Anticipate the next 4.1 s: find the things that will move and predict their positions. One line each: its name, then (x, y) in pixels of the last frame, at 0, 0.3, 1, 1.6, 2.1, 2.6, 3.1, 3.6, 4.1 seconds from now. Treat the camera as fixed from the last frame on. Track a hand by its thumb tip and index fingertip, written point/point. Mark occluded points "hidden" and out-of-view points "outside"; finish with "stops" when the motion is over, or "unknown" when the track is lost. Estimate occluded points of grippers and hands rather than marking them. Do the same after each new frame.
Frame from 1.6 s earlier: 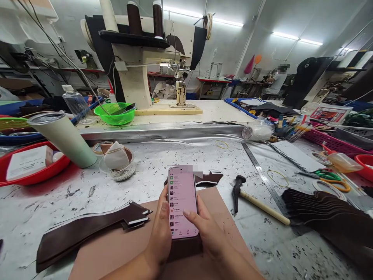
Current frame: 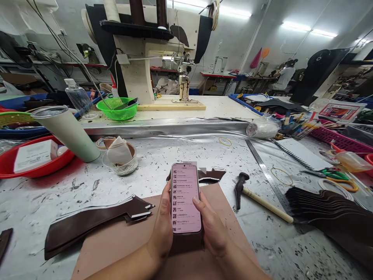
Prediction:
left hand: (164, 194)/(174, 179) (164, 194)/(175, 179) (165, 194)/(173, 173) (165, 196)/(173, 173) (182, 203)/(171, 172) (185, 202)/(172, 172) (179, 199)/(171, 172) (178, 199)/(172, 172) (180, 203)/(173, 172)
right hand: (194, 196)/(187, 182) (193, 196)/(187, 183) (202, 190)/(186, 188) (202, 190)/(186, 187) (205, 190)/(187, 188) (205, 190)/(189, 186) (206, 190)/(188, 185) (202, 191)/(191, 183) (198, 196)/(191, 185)

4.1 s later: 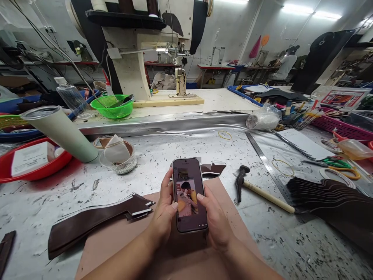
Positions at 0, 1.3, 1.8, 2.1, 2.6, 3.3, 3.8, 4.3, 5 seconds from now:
left hand: (179, 199)/(171, 169) (190, 212)/(177, 171) (186, 209)/(172, 169) (185, 210)/(173, 170) (185, 213)/(174, 170) (193, 211)/(173, 169) (189, 211)/(174, 169) (183, 206)/(174, 169) (182, 209)/(174, 170)
right hand: (196, 191)/(189, 181) (205, 187)/(192, 179) (209, 187)/(205, 172) (210, 188)/(204, 174) (208, 188)/(204, 174) (214, 188)/(204, 173) (213, 189)/(205, 173) stops

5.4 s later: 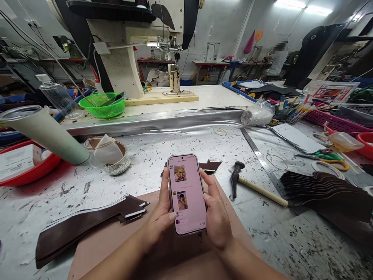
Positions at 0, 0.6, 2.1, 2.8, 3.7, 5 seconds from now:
left hand: (175, 209)/(167, 169) (175, 209)/(166, 170) (176, 208)/(166, 170) (171, 199)/(165, 169) (166, 189)/(165, 173) (168, 190)/(165, 172)
right hand: (203, 191)/(199, 171) (202, 191)/(198, 171) (198, 193)/(198, 173) (200, 188)/(196, 172) (198, 187)/(194, 175) (193, 190)/(194, 173)

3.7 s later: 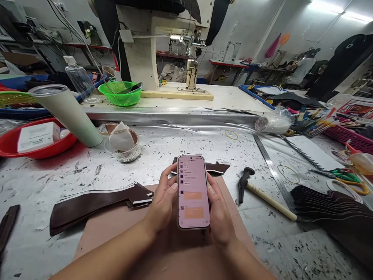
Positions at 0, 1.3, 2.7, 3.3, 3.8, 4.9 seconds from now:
right hand: (209, 184)/(203, 172) (205, 186)/(205, 170) (203, 186)/(208, 168) (202, 189)/(204, 167) stops

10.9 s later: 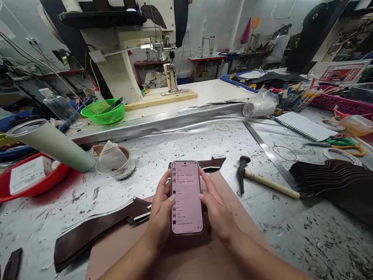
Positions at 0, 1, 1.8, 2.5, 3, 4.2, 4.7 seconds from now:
smartphone: (186, 197) (186, 197) (186, 200) (187, 201) (187, 202) (187, 206) (185, 204)
left hand: (175, 191)/(170, 171) (176, 191)/(170, 171) (174, 186)/(169, 174) (169, 186)/(168, 175) (169, 187)/(168, 176) (172, 184)/(171, 173) (168, 185)/(168, 175)
right hand: (198, 191)/(198, 169) (194, 192)/(197, 168) (195, 189)/(197, 170) (199, 191)/(196, 172) (198, 190)/(195, 172) (201, 181)/(187, 182) (195, 186)/(184, 186)

